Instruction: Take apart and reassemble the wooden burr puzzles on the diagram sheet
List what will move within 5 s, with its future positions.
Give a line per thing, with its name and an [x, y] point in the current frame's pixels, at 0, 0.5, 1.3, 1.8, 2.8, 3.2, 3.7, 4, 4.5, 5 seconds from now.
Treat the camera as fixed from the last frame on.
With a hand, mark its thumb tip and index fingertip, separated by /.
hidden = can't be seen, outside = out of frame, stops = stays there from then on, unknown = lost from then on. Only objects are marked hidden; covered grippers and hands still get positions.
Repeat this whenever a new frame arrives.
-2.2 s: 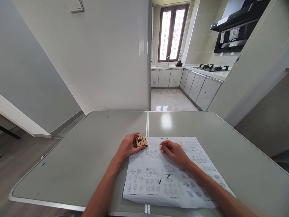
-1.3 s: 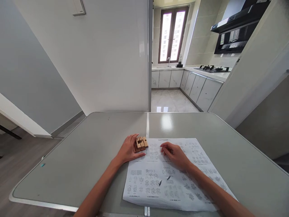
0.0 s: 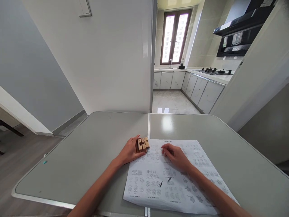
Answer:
flat brown wooden piece with closed slot: hidden hidden hidden [137, 148] [162, 167] [159, 167] [158, 163] [156, 162] [157, 158] [153, 149]
flat brown wooden piece with side notch: hidden hidden hidden hidden [170, 167] [171, 167] [172, 172] [171, 174] [170, 174] [167, 152]
left hand: [145, 154]/[142, 135] [146, 154]/[141, 135] [142, 156]/[142, 135] [140, 155]/[142, 134] [173, 183]/[172, 147] [170, 184]/[171, 151] [161, 180]/[163, 149] [162, 179]/[161, 149] [162, 174]/[159, 147] [159, 160]/[151, 139]
right hand: [165, 149]/[163, 151] [164, 149]/[162, 151] [165, 149]/[163, 151] [164, 150]/[163, 152] [168, 145]/[167, 145] [168, 151]/[168, 153] [176, 170]/[171, 163] [176, 173]/[172, 165] [176, 171]/[177, 168] [174, 151]/[176, 155]

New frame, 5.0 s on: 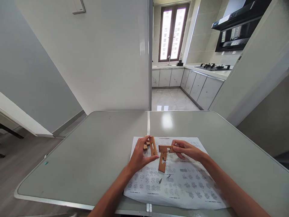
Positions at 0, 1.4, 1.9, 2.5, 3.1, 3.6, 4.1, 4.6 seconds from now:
flat brown wooden piece with closed slot: [153, 146] [154, 144] [152, 142] [154, 143] [154, 144] [162, 150] stops
flat brown wooden piece with side notch: [167, 149] [162, 148] [161, 146] [161, 146] [161, 147] [158, 148] stops
left hand: [159, 157]/[151, 137] [155, 153]/[152, 136] [153, 149]/[151, 135] [155, 151]/[153, 136] [156, 152]/[156, 138] [165, 164]/[159, 141] stops
right hand: [173, 148]/[175, 152] [168, 148]/[172, 153] [167, 147]/[171, 152] [167, 147]/[170, 151] [167, 148]/[171, 153] [166, 150]/[168, 154] stops

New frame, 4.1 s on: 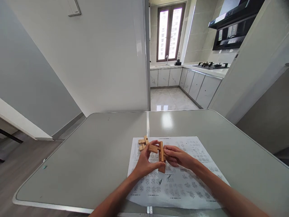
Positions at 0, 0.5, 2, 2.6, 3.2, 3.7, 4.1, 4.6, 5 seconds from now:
flat brown wooden piece with closed slot: [161, 152] [161, 152] [159, 151] [161, 153] [161, 153] [160, 153] [158, 160] [151, 150] [152, 150]
flat brown wooden piece with side notch: [157, 149] [157, 150] [157, 150] [158, 152] [158, 151] [157, 151] [161, 157] [154, 147] [155, 154]
left hand: [165, 165]/[158, 142] [165, 165]/[158, 142] [163, 166]/[157, 142] [164, 168]/[160, 144] [164, 167]/[159, 144] [158, 157]/[158, 142] [158, 152]/[160, 151] [148, 142]/[153, 143] [148, 140]/[147, 145]
right hand: [165, 150]/[168, 156] [165, 151]/[168, 156] [167, 150]/[171, 156] [164, 152]/[163, 157] [165, 152]/[163, 158] [164, 152]/[165, 159] [163, 157]/[165, 163] [162, 158]/[162, 150] [162, 173]/[157, 151]

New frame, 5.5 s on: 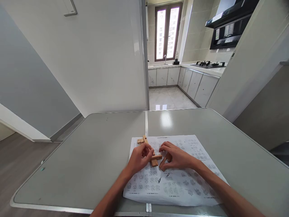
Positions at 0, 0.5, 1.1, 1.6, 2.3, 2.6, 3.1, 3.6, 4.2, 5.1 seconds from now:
flat brown wooden piece with closed slot: [156, 157] [155, 154] [150, 141] [151, 143] [156, 146] [156, 147] [159, 152] [159, 153] [170, 130] [184, 130]
flat brown wooden piece with side notch: [154, 161] [154, 157] [151, 143] [153, 144] [156, 151] [157, 150] [155, 152] [155, 152] [168, 128] [187, 130]
flat brown wooden piece with C-shaped cutout: [163, 162] [165, 156] [168, 138] [163, 138] [162, 142] [160, 143] [163, 150] [163, 150] [172, 136] [184, 134]
left hand: [152, 150]/[150, 152] [152, 157]/[149, 158] [145, 140]/[148, 145] [148, 144]/[151, 147] [154, 150]/[156, 146] [154, 150]/[156, 146] [157, 157]/[154, 139] [158, 157]/[157, 143] [150, 145]/[147, 137] [149, 148]/[142, 135]
right hand: [163, 170]/[160, 155] [165, 160]/[170, 156] [170, 138]/[168, 142] [167, 139]/[166, 145] [168, 146]/[160, 143] [166, 146]/[161, 144] [164, 152]/[162, 153] [164, 152]/[161, 154] [172, 135]/[171, 135] [181, 131]/[182, 131]

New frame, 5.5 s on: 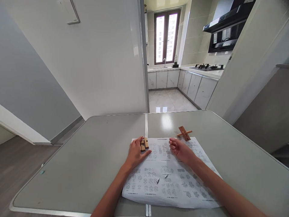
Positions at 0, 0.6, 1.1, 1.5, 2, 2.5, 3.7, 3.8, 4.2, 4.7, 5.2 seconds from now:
pale notched wooden block: [141, 145] [146, 153] [143, 149] [140, 147] [142, 143] [148, 147] [144, 149] [145, 147] [149, 149] [151, 153] [151, 154]
pale notched wooden block: [143, 146] [150, 156] [150, 150] stops
pale notched wooden block: [146, 143] [157, 154] [159, 151] [161, 145] [159, 145] [159, 149] [160, 157] [161, 154] [159, 152] [154, 153] [154, 154]
left hand: [150, 151]/[144, 137] [153, 166]/[153, 144] [150, 155]/[145, 148] [141, 142]/[139, 147] [143, 143]/[145, 142] [145, 144]/[151, 150] [143, 142]/[148, 144] [145, 144]/[150, 143] [155, 153]/[155, 147] [159, 162]/[156, 146] [160, 163]/[156, 147]
right hand: [170, 139]/[173, 141] [158, 160]/[156, 149] [160, 153]/[160, 153] [162, 147]/[162, 148] [162, 146]/[161, 149] [162, 149]/[158, 153] [161, 149]/[157, 152] [163, 146]/[159, 149] [163, 146]/[160, 150] [159, 150]/[161, 153] [159, 150]/[163, 155]

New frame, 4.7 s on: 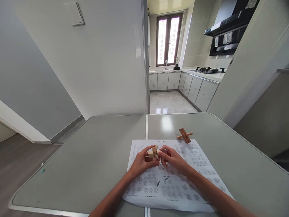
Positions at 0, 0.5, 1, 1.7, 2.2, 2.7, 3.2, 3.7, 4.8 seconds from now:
pale notched wooden block: [152, 154] [152, 155] [151, 156] [151, 156] [151, 156] [151, 157] [150, 158] [151, 158] [145, 149]
pale notched wooden block: [155, 154] [155, 155] [155, 156] [155, 156] [155, 156] [155, 155] [154, 156] [155, 156] [160, 146]
left hand: [160, 163]/[157, 147] [161, 165]/[157, 148] [161, 165]/[156, 149] [161, 166]/[156, 150] [160, 164]/[156, 148] [160, 163]/[158, 148] [161, 163]/[160, 153] [161, 165]/[157, 149] [150, 151]/[148, 146]
right hand: [160, 152]/[161, 155] [160, 152]/[163, 157] [159, 153]/[164, 158] [158, 154]/[163, 158] [158, 154]/[163, 157] [160, 156]/[163, 158] [160, 157]/[161, 159] [159, 154]/[163, 159] [165, 143]/[169, 151]

